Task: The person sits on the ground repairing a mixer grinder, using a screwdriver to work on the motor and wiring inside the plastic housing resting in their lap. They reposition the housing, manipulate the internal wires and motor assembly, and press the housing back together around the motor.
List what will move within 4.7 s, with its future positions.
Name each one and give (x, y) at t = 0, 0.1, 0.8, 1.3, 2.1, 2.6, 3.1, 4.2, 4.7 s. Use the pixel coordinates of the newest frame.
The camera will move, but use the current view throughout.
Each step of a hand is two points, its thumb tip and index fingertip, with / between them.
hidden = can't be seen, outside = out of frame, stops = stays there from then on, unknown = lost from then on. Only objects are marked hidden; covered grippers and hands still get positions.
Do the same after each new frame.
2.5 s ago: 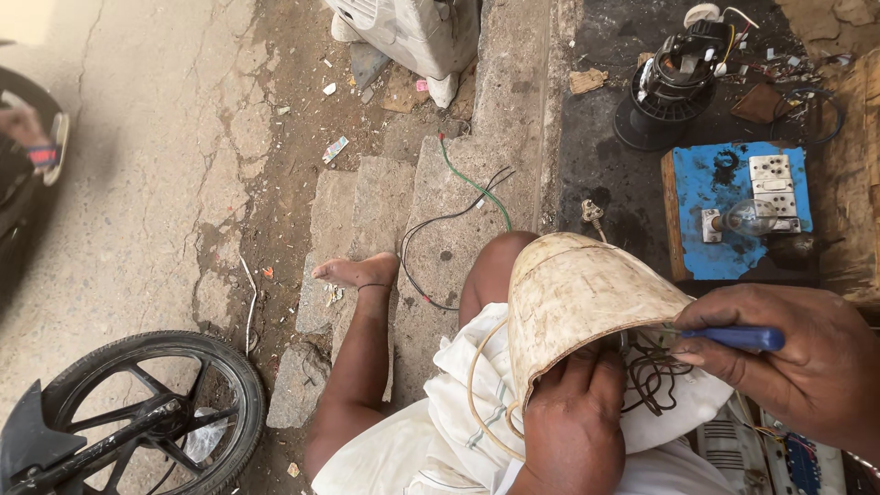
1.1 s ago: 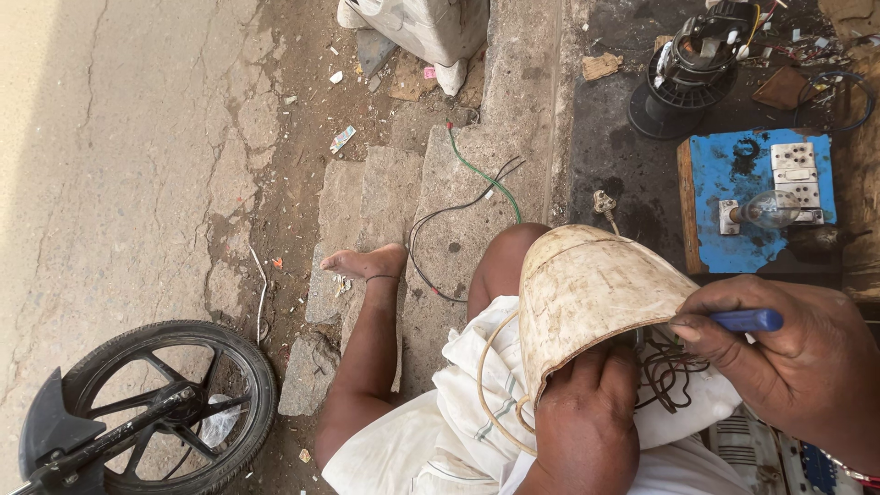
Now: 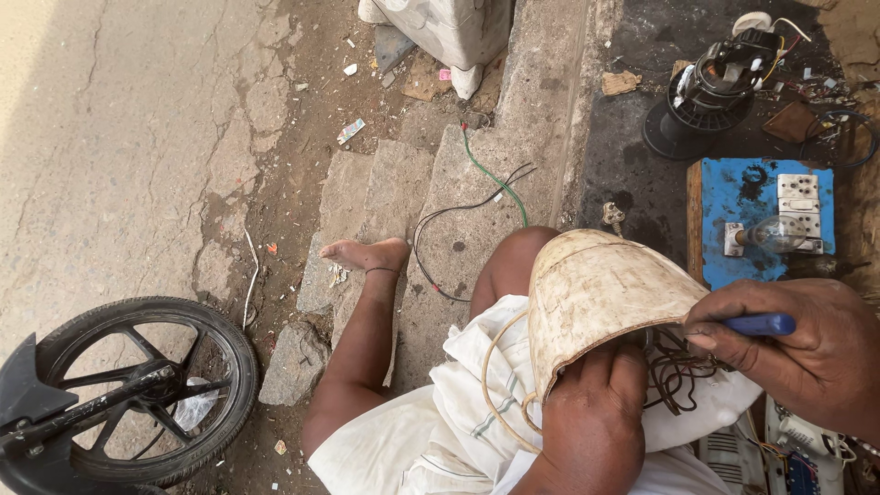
cream plastic mixer grinder housing: (626, 323) (626, 324) (612, 315) (603, 311) (598, 310) (599, 308) (630, 310) (629, 314) (618, 312)
blue-handled screwdriver: (736, 325) (736, 324) (702, 291) (685, 295) (677, 295) (678, 296) (753, 280) (761, 304) (773, 318)
left hand: (623, 391)/(635, 343) (623, 390)/(633, 342) (632, 380)/(627, 307) (627, 362)/(612, 307) (628, 354)/(615, 310) (632, 347)/(611, 308) (671, 394)/(644, 330) (656, 382)/(633, 329) (626, 375)/(618, 328)
right hand: (702, 339)/(695, 334) (701, 338)/(696, 331) (665, 304)/(663, 302) (647, 312)/(656, 302) (638, 312)/(650, 300) (644, 312)/(651, 298) (717, 288)/(712, 288) (726, 308)/(717, 306) (788, 325)/(749, 304)

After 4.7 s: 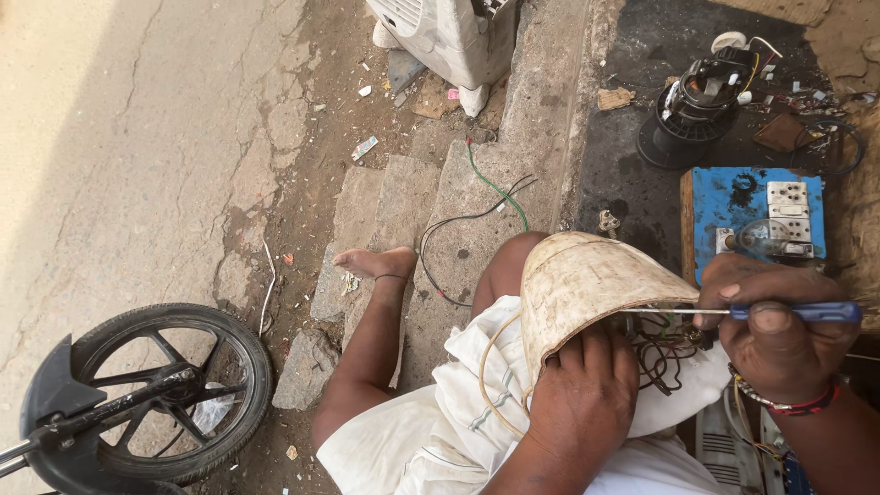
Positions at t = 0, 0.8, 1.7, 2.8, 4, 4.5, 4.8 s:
cream plastic mixer grinder housing: (612, 313) (605, 317) (594, 315) (602, 320) (651, 314) (650, 302) (652, 300)
blue-handled screwdriver: (749, 312) (695, 294) (645, 300) (674, 295) (794, 347) (692, 305) (696, 298)
left hand: (620, 374)/(612, 328) (597, 377)/(595, 340) (590, 373)/(599, 341) (608, 399)/(603, 344) (612, 320)/(617, 267) (629, 325)/(633, 267) (635, 317)/(634, 261)
right hand: (762, 318)/(729, 301) (672, 330)/(686, 296) (617, 328)/(634, 291) (644, 330)/(662, 291) (756, 360)/(729, 320) (690, 324)/(682, 294) (698, 316)/(688, 291)

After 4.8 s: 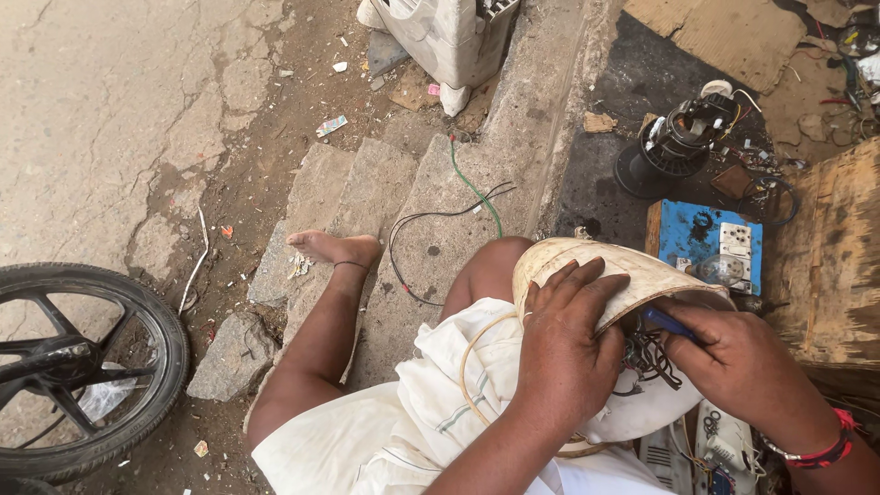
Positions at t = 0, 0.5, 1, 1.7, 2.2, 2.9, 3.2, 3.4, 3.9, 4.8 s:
blue-handled screwdriver: (660, 319) (664, 308) (660, 304) (719, 315) (758, 394) (678, 412) (680, 401) (686, 396) (694, 373) (693, 353)
left hand: (615, 331)/(620, 277) (619, 323)/(626, 269) (617, 318)/(622, 267) (598, 328)/(606, 274) (606, 359)/(617, 301) (605, 363)/(614, 308) (605, 360)/(617, 305) (609, 362)/(623, 304) (608, 351)/(620, 294) (599, 347)/(613, 294)
right hand: (661, 337)/(652, 312) (665, 324)/(650, 302) (661, 320)/(643, 295) (700, 330)/(681, 319) (708, 390)/(714, 372) (640, 396)/(647, 376) (641, 383)/(646, 365) (647, 381)/(654, 361) (652, 356)/(662, 341) (657, 334)/(669, 326)

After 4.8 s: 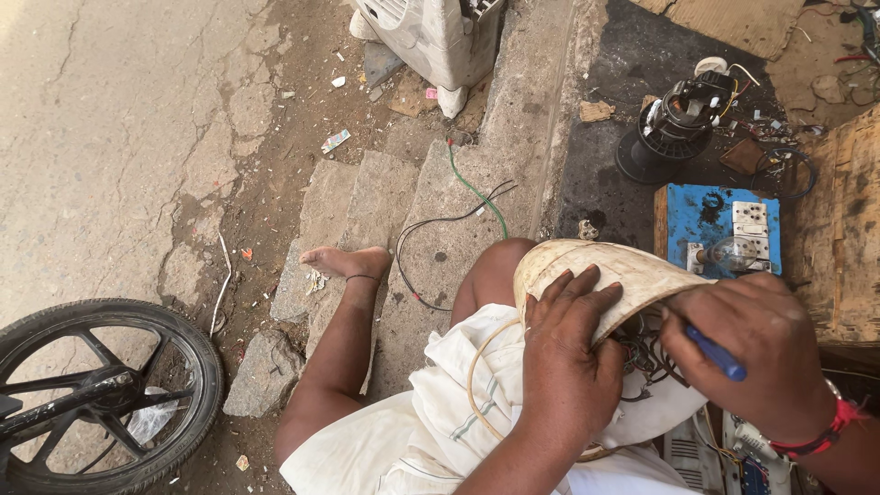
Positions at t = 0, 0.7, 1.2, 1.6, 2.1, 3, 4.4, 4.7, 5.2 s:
blue-handled screwdriver: (704, 344) (740, 335) (712, 301) (667, 328) (663, 318) (656, 310) (704, 233) stops
left hand: (606, 346)/(615, 290) (581, 329)/(590, 279) (574, 316)/(580, 267) (570, 313)/(572, 267) (572, 315)/(576, 269) (571, 301)/(572, 254) (582, 286)/(583, 241) (584, 290)/(585, 243) (586, 292)/(587, 245)
right hand: (665, 327)/(677, 318) (683, 331)/(679, 310) (655, 304)/(661, 295) (629, 319)/(618, 282) (632, 315)/(615, 288) (634, 305)/(616, 269) (658, 253)/(665, 262) (653, 249)/(665, 263) (645, 242)/(664, 262)

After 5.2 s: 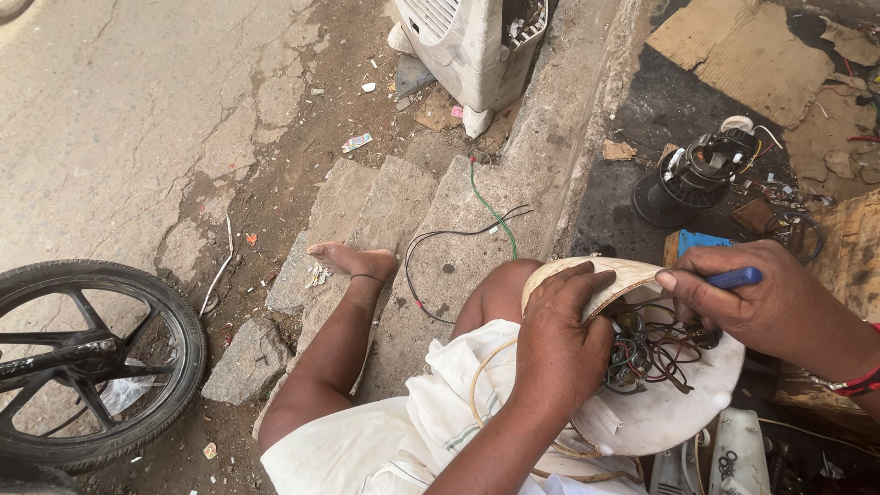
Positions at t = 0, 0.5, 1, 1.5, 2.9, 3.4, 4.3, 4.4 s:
cream plastic mixer grinder housing: (642, 353) (635, 350) (615, 361) (569, 364) (592, 359) (593, 352) stops
blue-handled screwdriver: (718, 281) (792, 296) (685, 296) (636, 345) (619, 391) (596, 363) (596, 360) (587, 362)
left hand: (598, 320)/(604, 275) (572, 323)/(582, 278) (550, 340)/(544, 301) (557, 377)/(542, 355) (569, 349)/(561, 341) (575, 351)/(568, 349) (578, 360)/(568, 348) (576, 363)/(559, 346)
right hand: (660, 281)/(675, 303) (778, 305)/(752, 299) (654, 321)/(653, 290) (611, 383)/(615, 332) (615, 416)/(609, 381) (589, 383)/(586, 352) (588, 376)/(588, 358) (582, 377)/(580, 355)

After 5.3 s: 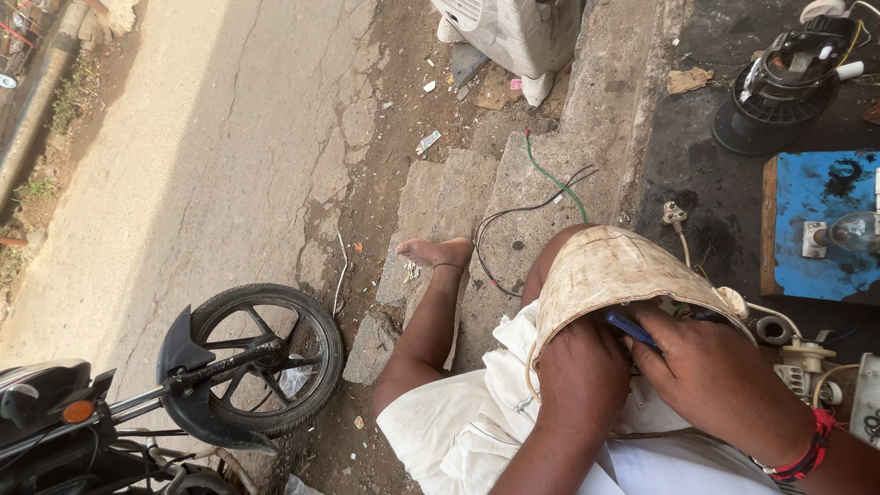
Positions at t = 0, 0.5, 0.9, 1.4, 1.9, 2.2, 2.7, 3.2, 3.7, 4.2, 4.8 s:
cream plastic mixer grinder housing: (639, 313) (637, 313) (644, 313) (651, 312) (656, 316) (656, 320) (649, 278) (629, 267) (618, 261) (605, 264) (603, 270)
blue-handled screwdriver: (626, 327) (623, 331) (636, 327) (644, 315) (656, 314) (674, 294) (800, 241) (747, 235) (720, 231) (701, 235) (698, 244)
left hand: (604, 324)/(601, 326) (596, 326)/(601, 321) (610, 329)/(621, 328) (620, 325)/(618, 311) (605, 346)/(592, 325) (593, 302)/(579, 284) (551, 239)/(544, 239) (534, 241)/(526, 228) (550, 279)/(555, 245) (548, 282)/(549, 260) (544, 283)/(545, 275)
right hand: (625, 350)/(620, 308) (623, 351)/(616, 311) (637, 350)/(623, 315) (641, 337)/(636, 310) (650, 329)/(647, 307) (660, 314)/(658, 298) (761, 252)/(762, 228) (716, 246)/(728, 220) (693, 249)/(703, 215) (675, 251)/(684, 220) (670, 257)/(681, 222)

